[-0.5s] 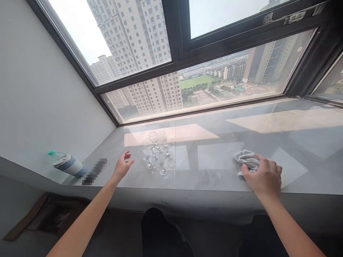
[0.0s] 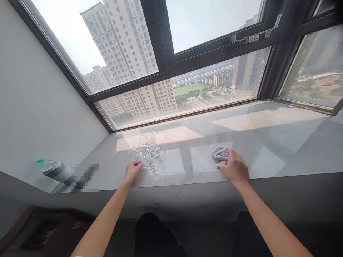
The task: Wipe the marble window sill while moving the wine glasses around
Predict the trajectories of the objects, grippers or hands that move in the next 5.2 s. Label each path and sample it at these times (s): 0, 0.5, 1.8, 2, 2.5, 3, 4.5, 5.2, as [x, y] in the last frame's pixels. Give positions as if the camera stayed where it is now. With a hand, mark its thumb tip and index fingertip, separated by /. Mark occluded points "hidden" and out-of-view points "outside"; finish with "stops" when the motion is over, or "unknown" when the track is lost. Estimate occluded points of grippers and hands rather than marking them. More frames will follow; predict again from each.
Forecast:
gray cleaning cloth: [220, 155] [220, 156] [221, 155] [197, 142] [174, 146] [171, 148] hidden [175, 162]
clear wine glass: [152, 161] [152, 161] [175, 154] [176, 154] [177, 153] [177, 156] [178, 163] [168, 158]
right hand: [226, 161]/[225, 149] [227, 160]/[226, 149] [221, 152]/[228, 141] [204, 142]/[209, 127] [183, 145]/[174, 132] [178, 153]/[169, 139] [165, 149]/[166, 140] [179, 150]/[179, 148]

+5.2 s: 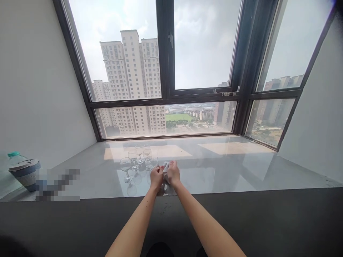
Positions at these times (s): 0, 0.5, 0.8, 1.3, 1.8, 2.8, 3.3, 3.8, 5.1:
gray cleaning cloth: [167, 173] [190, 168] [189, 166] [215, 172] [224, 170] [222, 171] [225, 173] hidden [223, 172]
clear wine glass: [162, 168] [160, 165] [160, 164] [161, 163] [189, 155] [196, 152] stops
clear wine glass: [126, 170] [126, 170] [126, 170] [126, 170] [126, 170] [126, 170] [128, 169] [140, 169] [167, 164]
left hand: [163, 166]/[163, 174] [165, 167]/[166, 173] [166, 167]/[165, 173] [167, 167]/[165, 174] [190, 159]/[186, 165] [158, 166]/[155, 171] [131, 174]/[125, 178] [145, 175]/[143, 180] [168, 170]/[166, 173]
right hand: [173, 162]/[172, 161] [199, 165]/[200, 154] [196, 169]/[197, 157] [219, 171]/[227, 163] [228, 173]/[228, 162] [227, 172]/[228, 164] [225, 171]/[229, 164] unknown

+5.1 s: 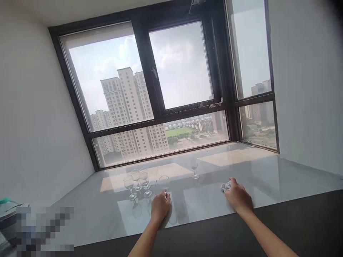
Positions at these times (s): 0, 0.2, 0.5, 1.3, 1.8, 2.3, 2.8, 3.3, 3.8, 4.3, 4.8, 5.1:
gray cleaning cloth: [226, 187] [226, 186] [226, 186] [226, 186] [225, 187] [224, 185] [224, 186] [211, 186] [208, 198] [194, 193] [160, 180] [160, 180]
right hand: [230, 187]/[229, 178] [229, 186]/[229, 178] [230, 187]/[230, 178] [229, 187]/[228, 178] [229, 185]/[230, 178] [228, 186]/[229, 177] [228, 186]/[230, 177] [223, 185]/[220, 172] [199, 190]/[201, 177] [198, 189]/[193, 176] [162, 184]/[159, 170] [160, 180]/[161, 163]

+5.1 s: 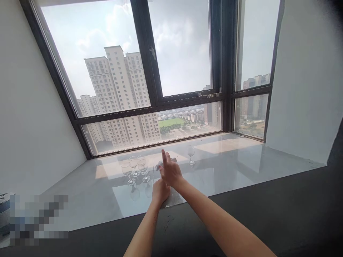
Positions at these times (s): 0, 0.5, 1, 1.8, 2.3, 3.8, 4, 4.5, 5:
gray cleaning cloth: [162, 166] [171, 166] hidden hidden [219, 168] [222, 171] stops
clear wine glass: [166, 179] [166, 179] [166, 179] [166, 172] [169, 169] [197, 160] stops
clear wine glass: [144, 170] [144, 170] [144, 170] [144, 170] [144, 170] [143, 169] [143, 167] [153, 174] [157, 175]
left hand: [167, 184]/[168, 184] [169, 181]/[168, 177] [167, 182]/[167, 185] [168, 180]/[167, 183] [173, 177]/[171, 181] [149, 174]/[144, 178] [149, 175]/[147, 179] [157, 181]/[157, 185] [161, 183]/[160, 185]
right hand: [161, 166]/[163, 150] [152, 172]/[154, 154] [155, 169]/[154, 156] [207, 162]/[204, 152] [225, 166]/[226, 160] stops

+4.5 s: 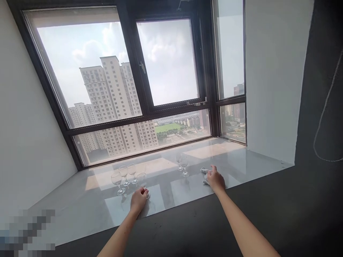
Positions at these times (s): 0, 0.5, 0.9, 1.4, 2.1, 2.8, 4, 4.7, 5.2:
gray cleaning cloth: [206, 176] [208, 175] [204, 173] [172, 170] [147, 182] [143, 179] [147, 175] [147, 175] [191, 172]
clear wine glass: [142, 183] [145, 183] [145, 182] [147, 184] [147, 186] [148, 187] hidden [147, 185] [148, 185]
right hand: [210, 171]/[211, 167] [208, 171]/[212, 166] [208, 175]/[211, 167] [177, 171]/[178, 157] [145, 178]/[142, 170] [152, 174]/[150, 166] [141, 182]/[140, 166] [149, 172]/[151, 163] [192, 169]/[195, 163]

